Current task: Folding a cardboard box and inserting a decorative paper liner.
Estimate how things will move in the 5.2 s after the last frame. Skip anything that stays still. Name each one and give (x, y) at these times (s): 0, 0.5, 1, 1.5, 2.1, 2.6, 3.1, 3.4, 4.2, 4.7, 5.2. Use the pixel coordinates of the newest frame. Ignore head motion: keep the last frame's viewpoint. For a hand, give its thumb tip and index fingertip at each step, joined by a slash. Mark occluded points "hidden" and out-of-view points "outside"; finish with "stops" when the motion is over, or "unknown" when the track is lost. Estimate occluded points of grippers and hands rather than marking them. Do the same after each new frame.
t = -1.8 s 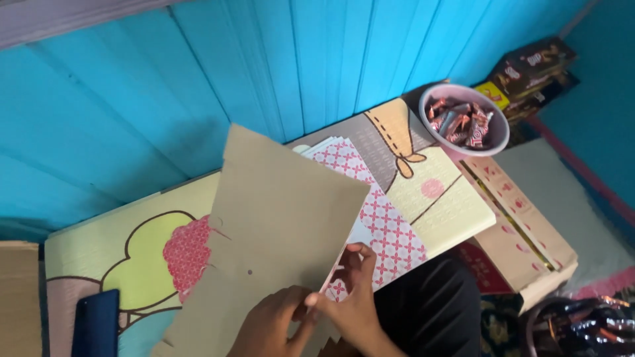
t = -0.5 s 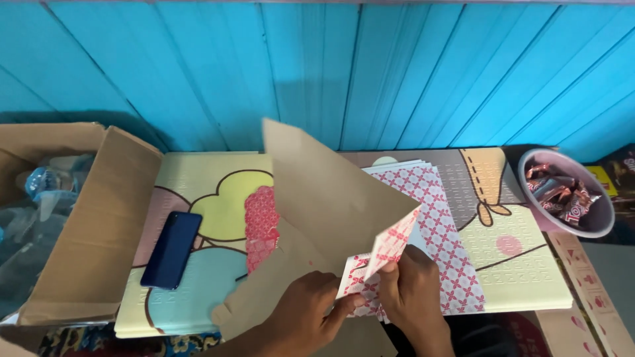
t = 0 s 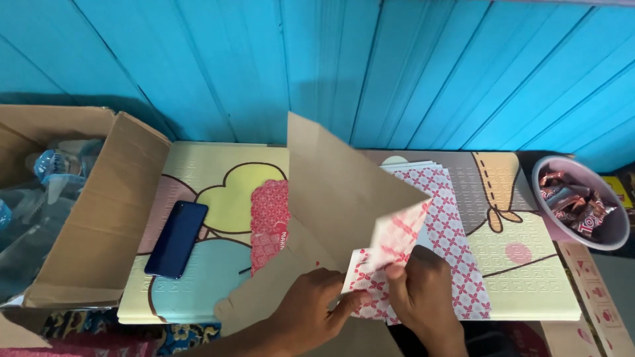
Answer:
flat cardboard box blank with pink floral print: (325, 243) (316, 245) (313, 245) (312, 244) (311, 246) (307, 243) (361, 228) (375, 239) (326, 236) (323, 241) (320, 239)
left hand: (363, 301)/(348, 299) (358, 300)/(355, 295) (358, 297)/(359, 289) (355, 293)/(356, 283) (347, 272)/(353, 267) (341, 260)/(342, 267) (343, 258)/(333, 226) (355, 265)/(350, 234) (346, 269)/(346, 246) (351, 269)/(345, 265) (348, 274)/(338, 266)
right hand: (389, 262)/(403, 282) (375, 273)/(393, 287) (373, 276)/(384, 286) (362, 286)/(372, 289) (352, 271)/(368, 281) (348, 275)/(368, 285) (419, 245)/(406, 274) (430, 267)/(409, 297) (370, 299)/(362, 290) (352, 324)/(348, 287) (358, 318)/(350, 283)

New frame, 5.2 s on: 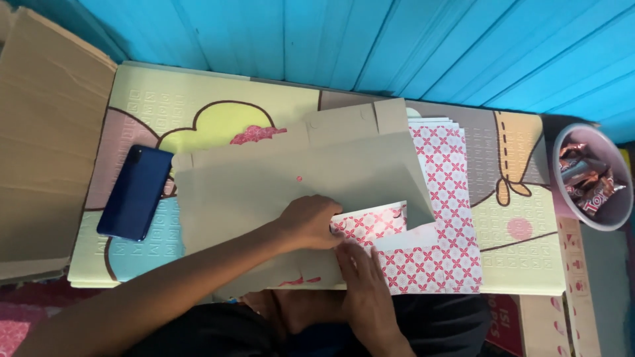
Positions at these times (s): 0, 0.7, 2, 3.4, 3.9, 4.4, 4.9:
right hand: (341, 284)/(337, 249) (361, 272)/(353, 242) (385, 270)/(372, 237) (388, 264)/(384, 235) (372, 272)/(368, 244) (353, 274)/(348, 248) (334, 275)/(330, 245)

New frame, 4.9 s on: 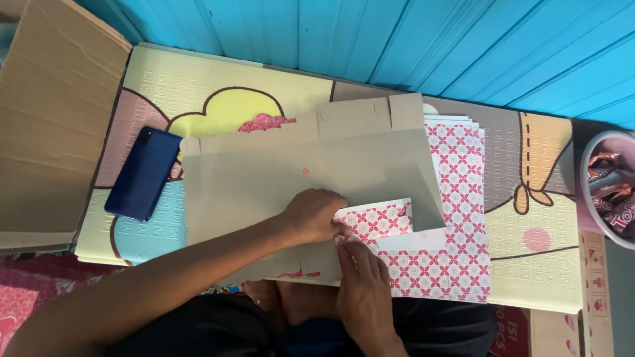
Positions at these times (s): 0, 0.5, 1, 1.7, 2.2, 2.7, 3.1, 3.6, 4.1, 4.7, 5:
left hand: (345, 232)/(332, 218) (339, 228)/(333, 218) (344, 233)/(338, 215) (342, 235)/(333, 218) (344, 218)/(335, 213) (318, 256)/(310, 198) (320, 270)/(309, 205) (314, 272)/(305, 207) stops
right hand: (340, 274)/(339, 244) (363, 272)/(356, 240) (380, 270)/(373, 237) (395, 266)/(393, 233) (368, 236)/(377, 210) (346, 302)/(382, 269) (338, 235)/(365, 202) (343, 264)/(377, 229) (339, 303)/(376, 275) (342, 291)/(378, 264) (337, 259)/(370, 223)

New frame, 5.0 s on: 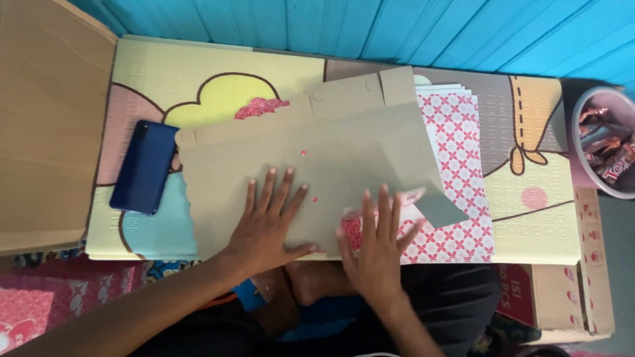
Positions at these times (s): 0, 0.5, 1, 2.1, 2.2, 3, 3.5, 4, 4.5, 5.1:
left hand: (315, 248)/(302, 185) (315, 248)/(303, 186) (316, 250)/(303, 185) (317, 250)/(303, 186) (313, 251)/(308, 191) (354, 257)/(362, 209) (359, 275)/(371, 220) (356, 275)/(359, 218) (354, 273)/(358, 215) (314, 262)/(345, 231)
right hand: (339, 232)/(368, 193) (340, 265)/(379, 235) (342, 272)/(377, 242) (345, 230)/(371, 191) (368, 246)/(403, 213) (385, 206)/(413, 173) (373, 213)/(402, 174) (373, 205)/(420, 149) (412, 200)/(465, 137) (380, 200)/(381, 185)

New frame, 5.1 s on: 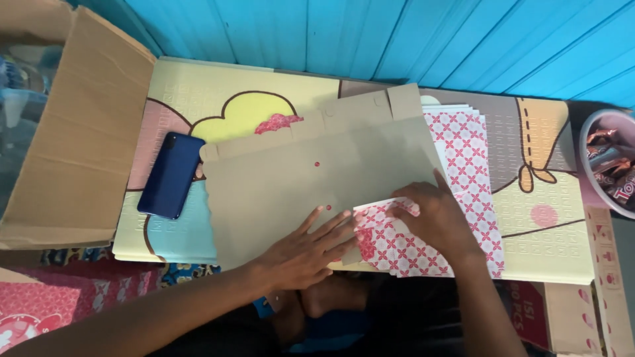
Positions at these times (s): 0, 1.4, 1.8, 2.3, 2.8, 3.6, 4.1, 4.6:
flat cardboard box blank with pink floral print: (326, 183) (377, 183) (378, 182) (380, 183) (376, 181) (372, 182) (371, 185) (371, 187)
left hand: (328, 269)/(359, 240) (313, 279)/(333, 238) (325, 275)/(341, 243) (321, 261)/(341, 243) (315, 268)/(334, 244) (345, 252)/(352, 231) (347, 254)/(365, 213) (346, 256)/(361, 214)
right hand: (393, 213)/(393, 198) (412, 265)/(416, 244) (405, 270)/(400, 252) (397, 268)/(391, 247) (389, 259)/(381, 236) (385, 250)/(375, 243) (382, 252)/(375, 244) (393, 257)/(375, 247)

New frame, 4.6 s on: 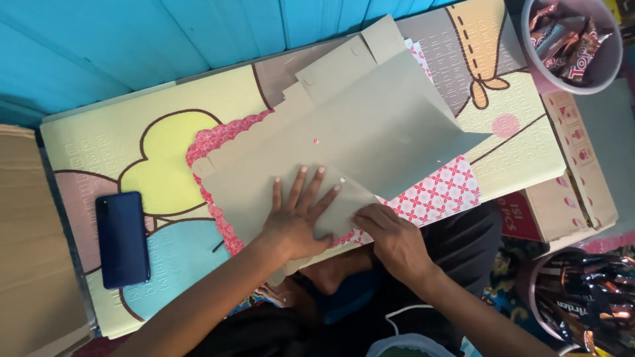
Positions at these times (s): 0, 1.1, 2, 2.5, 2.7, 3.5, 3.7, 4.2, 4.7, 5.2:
flat cardboard box blank with pink floral print: (331, 159) (330, 160) (328, 163) (329, 162) (329, 162) (320, 167) (298, 185) (146, 333) stops
left hand: (331, 238)/(334, 188) (330, 240)/(330, 189) (330, 240)/(332, 188) (329, 239)/(330, 187) (330, 239)/(331, 187) (327, 239)/(335, 184) (324, 239)/(323, 188) (240, 261)/(237, 247) (238, 264)/(230, 255) (241, 261)/(236, 251)
right hand: (376, 224)/(356, 219) (377, 230)/(361, 214) (364, 231)/(351, 218) (375, 229)/(360, 213) (373, 226)/(361, 213) (370, 233)/(353, 218) (343, 247)/(339, 223) outside (234, 348)/(257, 337) (241, 336)/(258, 331)

